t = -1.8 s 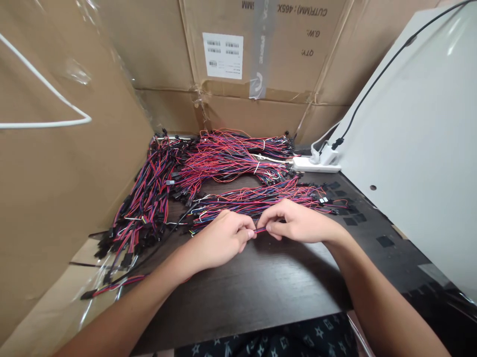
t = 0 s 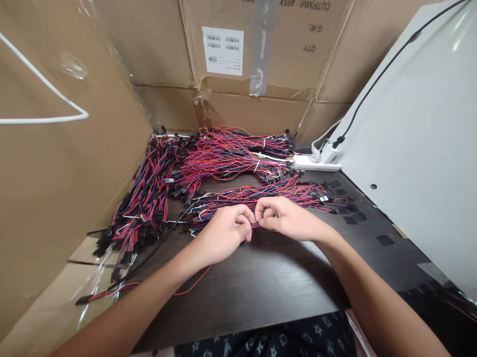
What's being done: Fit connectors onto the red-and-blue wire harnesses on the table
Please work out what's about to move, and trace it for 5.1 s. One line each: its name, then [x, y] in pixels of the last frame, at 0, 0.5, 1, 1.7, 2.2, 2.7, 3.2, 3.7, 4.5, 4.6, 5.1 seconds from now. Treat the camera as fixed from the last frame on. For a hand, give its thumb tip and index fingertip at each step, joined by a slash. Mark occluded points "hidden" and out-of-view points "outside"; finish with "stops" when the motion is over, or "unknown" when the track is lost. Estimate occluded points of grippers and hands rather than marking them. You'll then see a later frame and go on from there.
red-and-blue wire harness: [183, 272] [183, 271] [181, 272] [186, 274] [188, 274] [191, 276] [191, 279] [193, 277] [168, 268] [167, 268] [180, 269]
left hand: [249, 230]/[256, 226] [247, 231]/[255, 230] [248, 234]/[253, 237] [249, 236]/[258, 238] [244, 241]/[261, 237] [262, 228]/[263, 220] [258, 234]/[259, 233] [253, 231]/[257, 231] [250, 221]/[258, 223] [250, 220]/[257, 225] [253, 224]/[253, 234]
right hand: [265, 224]/[261, 224] [265, 227]/[264, 233] [265, 228]/[262, 236] [262, 224]/[262, 231] [264, 219]/[267, 227] [265, 214]/[268, 222] [264, 216]/[267, 223] [263, 217]/[266, 224] stops

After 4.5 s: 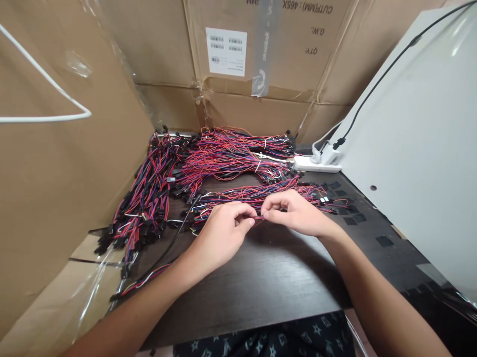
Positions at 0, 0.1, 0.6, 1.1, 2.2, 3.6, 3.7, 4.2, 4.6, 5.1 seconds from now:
red-and-blue wire harness: [170, 266] [170, 266] [182, 267] [191, 272] [192, 271] [191, 274] [192, 275] stops
small black connector housing: hidden hidden hidden hidden [284, 199] [275, 196] [275, 195] [272, 200] [268, 195] [268, 196]
left hand: [251, 220]/[259, 223] [251, 219]/[258, 224] [255, 224]/[255, 233] [262, 231]/[258, 237] [257, 222]/[255, 226] [255, 230]/[260, 227] [256, 231]/[259, 227] [263, 222]/[259, 224] [261, 220]/[254, 220] [257, 219]/[252, 219]
right hand: [263, 216]/[266, 223] [263, 217]/[265, 223] [263, 218]/[265, 226] [265, 223]/[265, 229] [277, 212]/[268, 200] [263, 206]/[270, 208] [263, 206]/[270, 208] [258, 207]/[265, 210] [257, 200]/[263, 210] [258, 206]/[263, 207]

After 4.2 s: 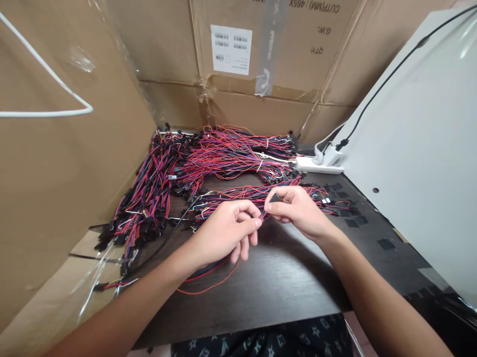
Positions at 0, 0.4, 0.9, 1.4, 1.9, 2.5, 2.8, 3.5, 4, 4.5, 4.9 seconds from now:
small black connector housing: [275, 199] [271, 195] [270, 196] [271, 194] [277, 202] [285, 205] [288, 201] [287, 199] [289, 202] [291, 202] [295, 200]
left hand: [265, 222]/[261, 224] [263, 219]/[256, 220] [259, 219]/[254, 219] [255, 216]/[254, 220] [260, 221]/[258, 226] [273, 235]/[261, 237] [272, 236]/[260, 239] [263, 229]/[257, 234] [263, 233]/[262, 236] [264, 233]/[265, 240] [267, 229]/[267, 235]
right hand: [261, 207]/[267, 210] [260, 199]/[266, 209] [260, 206]/[265, 207] [259, 203]/[264, 203] [248, 203]/[261, 222] [263, 202]/[276, 229] [268, 197]/[286, 220] [251, 218]/[275, 230] [253, 224]/[273, 241] [255, 226]/[273, 239] [254, 222]/[274, 236]

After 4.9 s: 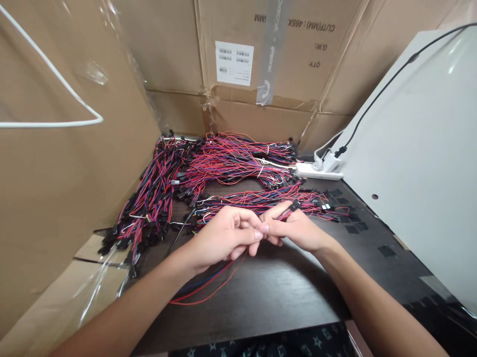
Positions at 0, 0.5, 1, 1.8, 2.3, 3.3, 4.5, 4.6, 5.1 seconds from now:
red-and-blue wire harness: [195, 283] [195, 283] [188, 281] [187, 282] [188, 281] [189, 280] [187, 277] [188, 276] [191, 275]
small black connector housing: [294, 206] [298, 211] [292, 209] [287, 215] [286, 215] [285, 216] [280, 211] stops
left hand: [267, 234]/[267, 240] [265, 232]/[264, 233] [258, 231]/[261, 238] [256, 234]/[260, 242] [262, 235]/[261, 243] [261, 232]/[259, 240] [255, 227]/[254, 233] [255, 226]/[254, 232] [259, 225]/[255, 231]
right hand: [255, 227]/[275, 241] [262, 222]/[281, 236] [263, 210]/[283, 237] [255, 228]/[274, 240] [254, 229]/[272, 241] [255, 227]/[274, 237] [251, 216]/[263, 227] [250, 217]/[262, 227] [249, 218]/[259, 228]

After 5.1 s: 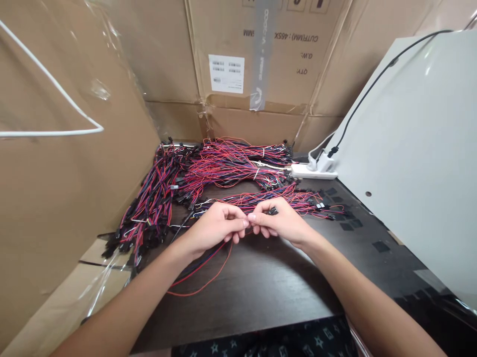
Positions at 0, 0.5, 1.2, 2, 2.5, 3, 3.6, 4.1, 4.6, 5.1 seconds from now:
right hand: [243, 218]/[254, 228] [245, 215]/[255, 224] [253, 212]/[260, 223] [242, 220]/[255, 229] [243, 221]/[255, 229] [245, 218]/[256, 227] [249, 211]/[256, 226] [249, 211]/[259, 223] [244, 214]/[255, 219] [356, 207]/[349, 208]

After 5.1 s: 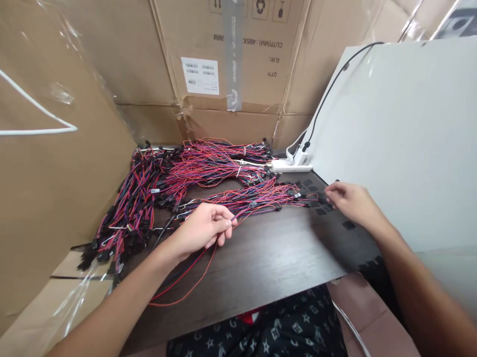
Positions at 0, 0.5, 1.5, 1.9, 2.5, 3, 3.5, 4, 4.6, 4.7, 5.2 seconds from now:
red-and-blue wire harness: [181, 273] [181, 273] [170, 280] [172, 277] [175, 274] [175, 276] [176, 276] [174, 274] [171, 273] stops
left hand: [235, 225]/[235, 226] [235, 223]/[234, 226] [227, 227]/[231, 230] [230, 224]/[233, 229] [229, 227]/[231, 230] [233, 227]/[235, 230] [234, 231]/[236, 235] [233, 238]/[233, 242] [229, 242]/[232, 245] stops
right hand: [327, 194]/[322, 196] [309, 189]/[307, 190] [232, 210]/[216, 201] [238, 220]/[221, 199] [241, 220]/[221, 202] [243, 221]/[220, 204] [245, 225]/[220, 208] [243, 230]/[225, 218] [240, 236]/[224, 219] stops

